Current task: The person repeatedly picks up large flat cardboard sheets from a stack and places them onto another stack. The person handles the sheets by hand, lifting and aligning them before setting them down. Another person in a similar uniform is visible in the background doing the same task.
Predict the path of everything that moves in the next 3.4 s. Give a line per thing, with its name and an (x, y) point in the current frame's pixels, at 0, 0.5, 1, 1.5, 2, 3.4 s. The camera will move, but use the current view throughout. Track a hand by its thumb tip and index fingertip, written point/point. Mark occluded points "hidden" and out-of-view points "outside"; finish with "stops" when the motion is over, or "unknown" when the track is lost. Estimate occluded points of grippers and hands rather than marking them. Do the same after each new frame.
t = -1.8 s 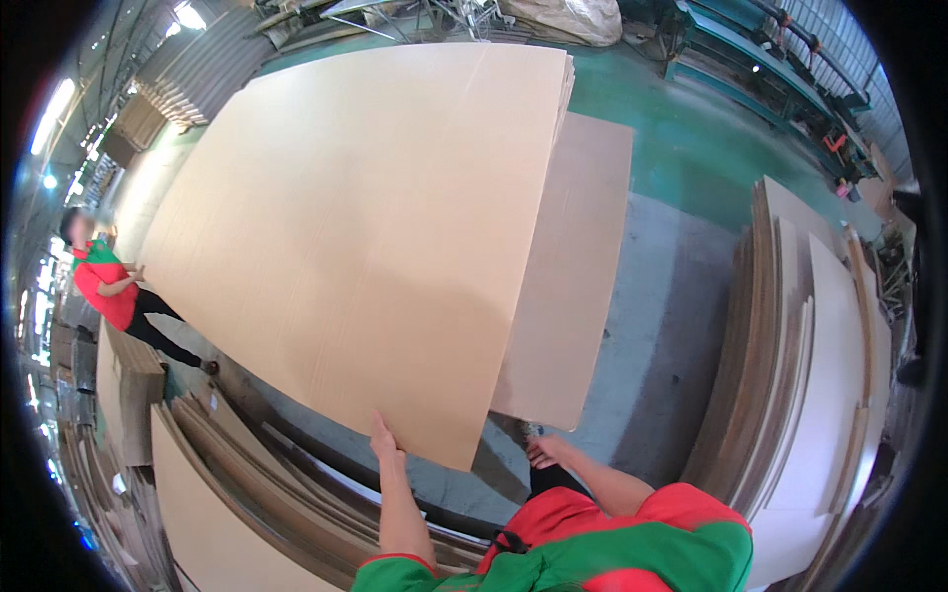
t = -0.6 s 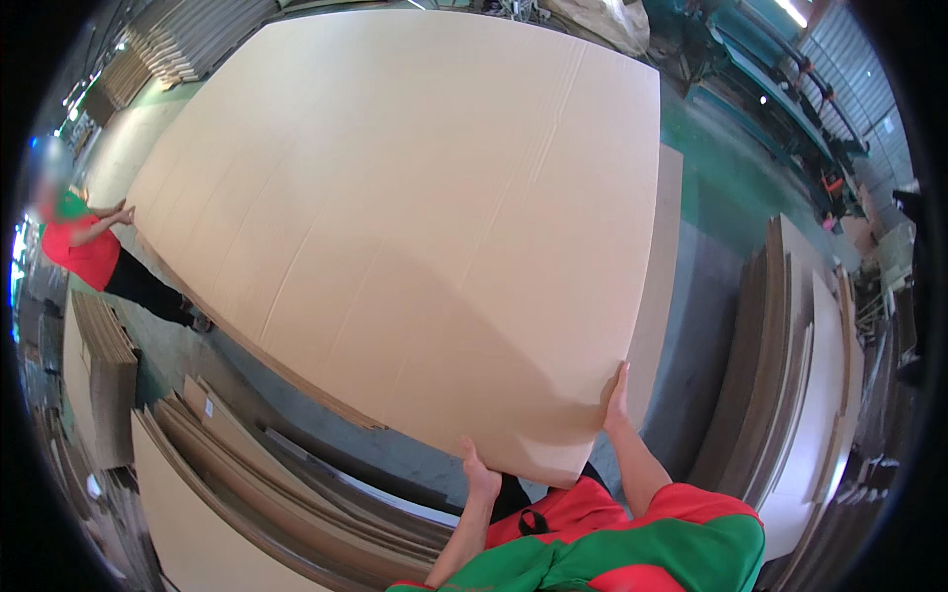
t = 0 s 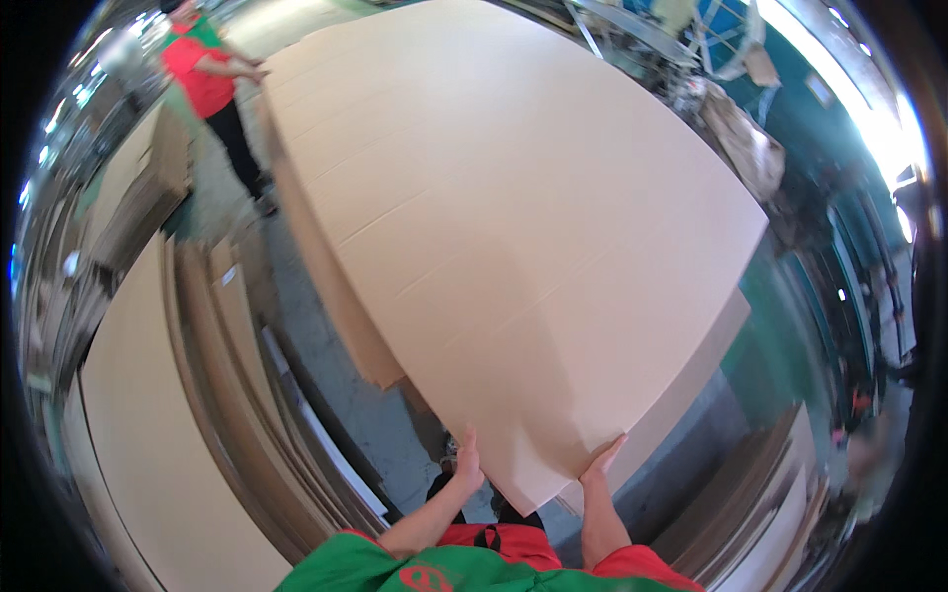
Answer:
bundle of large cardboard sheets: (496, 222) (527, 248) (455, 266) stops
bundle of large cardboard sheets: (148, 437) (148, 437) (148, 437) outside outside (292, 582)
left hand: (467, 426)/(484, 425) (502, 458)/(507, 451) (479, 557)/(457, 548) outside outside outside/(501, 587)
right hand: (628, 437)/(609, 431) (634, 477)/(616, 477) (581, 490)/(579, 491) (480, 589)/(483, 578) outside (481, 569)/(486, 560)

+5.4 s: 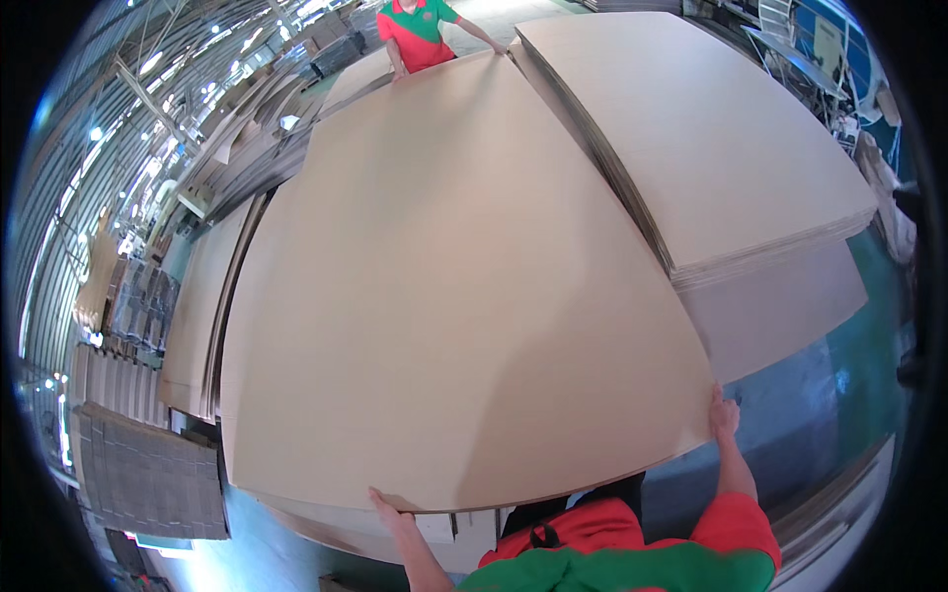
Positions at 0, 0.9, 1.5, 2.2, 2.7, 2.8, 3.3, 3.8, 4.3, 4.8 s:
bundle of large cardboard sheets: (452, 281) (312, 92) (692, 35) (702, 118) (724, 107) (723, 105) (664, 34) (530, 183) stops
stained creased cardboard sheet: hidden hidden (488, 73) (488, 73) (488, 73) (488, 73) (488, 73) (488, 73) (488, 73) (328, 420)
right hand: (716, 386)/(719, 407) (606, 358)/(575, 371) (637, 261)/(617, 280) (720, 317)/(709, 328) (737, 261)/(736, 279) (742, 264)/(735, 279) (751, 236)/(737, 245) (756, 236)/(749, 252) (659, 384)/(659, 386) (526, 448)/(535, 443)

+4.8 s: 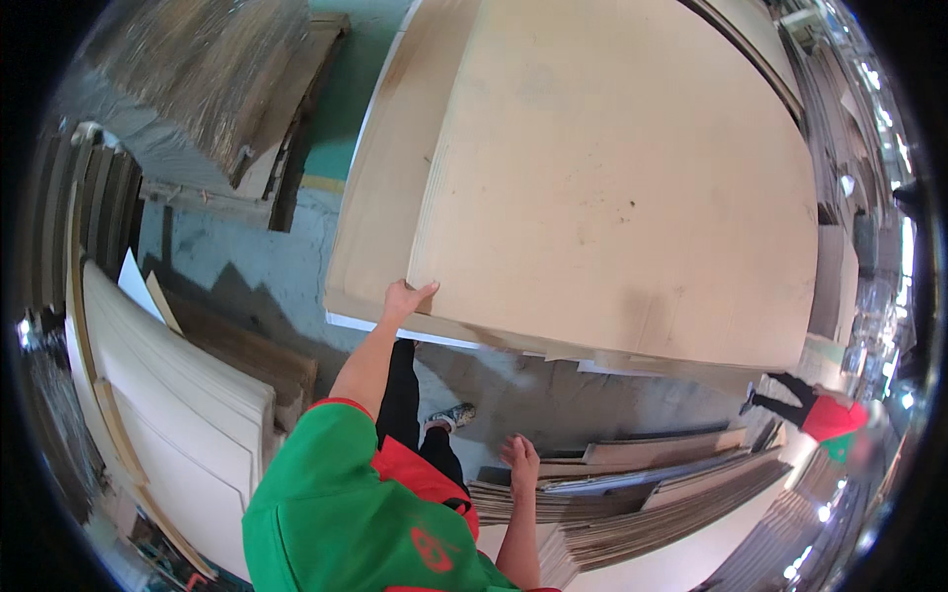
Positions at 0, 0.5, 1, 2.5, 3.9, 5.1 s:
stained creased cardboard sheet: (622, 185) (750, 128) (846, 323) (833, 258) (809, 417) (819, 433)
left hand: (434, 290)/(408, 286) (435, 278)/(416, 280) (420, 258)/(407, 267) outside/(682, 93) (493, 322)/(484, 328) (446, 317)/(439, 320)
right hand: (517, 442)/(514, 437) (489, 453)/(486, 454) (475, 439)/(468, 440) (828, 359)/(819, 344) (496, 450)/(491, 449) (506, 429)/(503, 429)

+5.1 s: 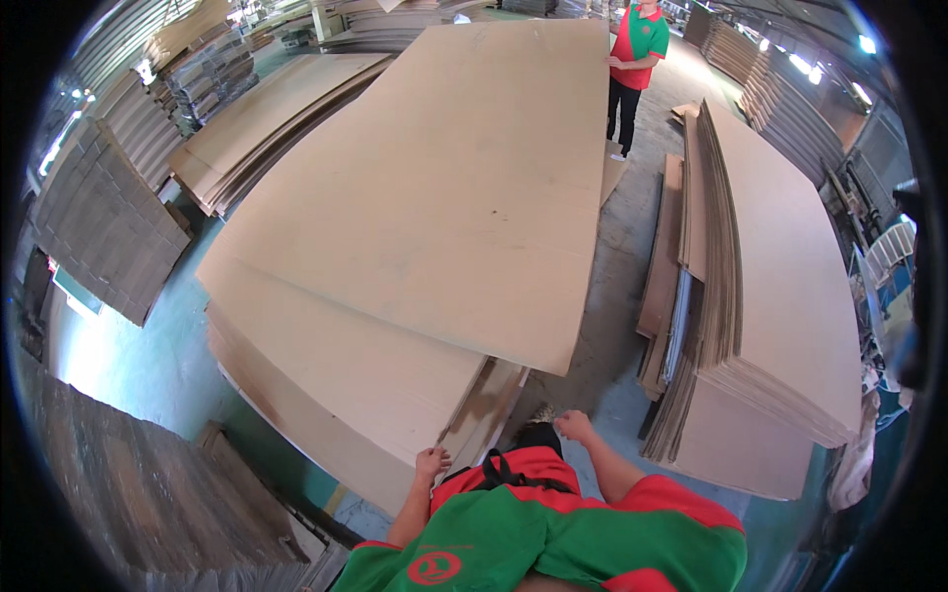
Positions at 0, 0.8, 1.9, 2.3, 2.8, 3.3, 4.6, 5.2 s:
left hand: (439, 445)/(444, 450) (433, 452)/(437, 458) stops
right hand: (556, 421)/(559, 423) (551, 433)/(556, 436) (556, 434)/(558, 435) (558, 443)/(560, 449) (554, 444)/(555, 446) stops

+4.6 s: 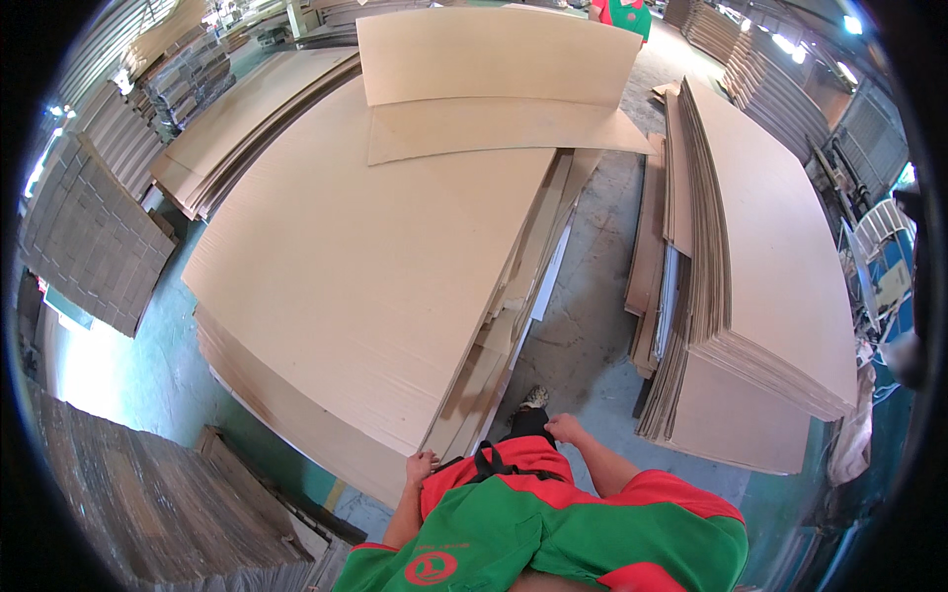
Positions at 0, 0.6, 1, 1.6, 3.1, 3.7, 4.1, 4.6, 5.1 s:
bundle of large cardboard sheets: (370, 244) (370, 244) (370, 244) (370, 244) (346, 219) (382, 230) (398, 254) (376, 247) (371, 267)
left hand: (430, 449)/(434, 455) (429, 447)/(433, 452) (430, 448)/(435, 453) (409, 441)/(411, 454) (221, 350)/(239, 354) (354, 369)/(369, 380) (429, 418)/(433, 432) (421, 429)/(423, 437) (409, 441)/(415, 443)
right hand: (544, 427)/(548, 425) (543, 425)/(547, 424) (544, 425)/(547, 423) (555, 421)/(558, 419) (555, 429)/(556, 429) (567, 405)/(566, 407) (621, 440)/(621, 441) (584, 408)/(586, 407) (456, 379)/(458, 385)

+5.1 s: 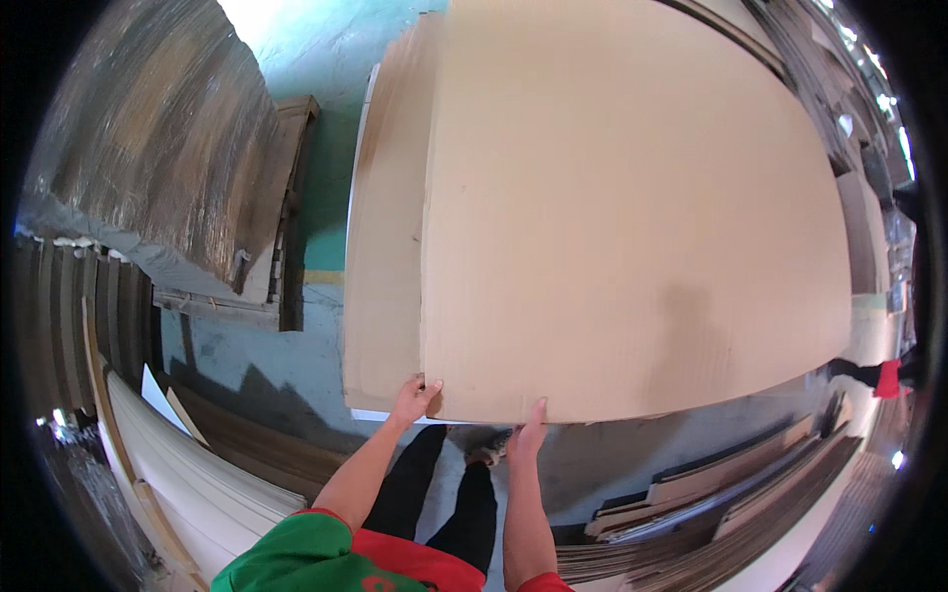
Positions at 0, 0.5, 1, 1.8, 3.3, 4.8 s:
bundle of large cardboard sheets: (630, 215) (625, 218) (614, 222) (622, 237) (638, 328) (750, 358)
left hand: (438, 384)/(439, 384) (441, 393)/(442, 398) (432, 368)/(431, 377) (425, 334)/(422, 338) (440, 273)/(439, 275) (638, 378)/(621, 325)
right hand: (545, 408)/(535, 401) (557, 405)/(546, 397) (538, 393)/(534, 388) (513, 407)/(500, 398) (521, 544)/(503, 535) outside/(521, 585)

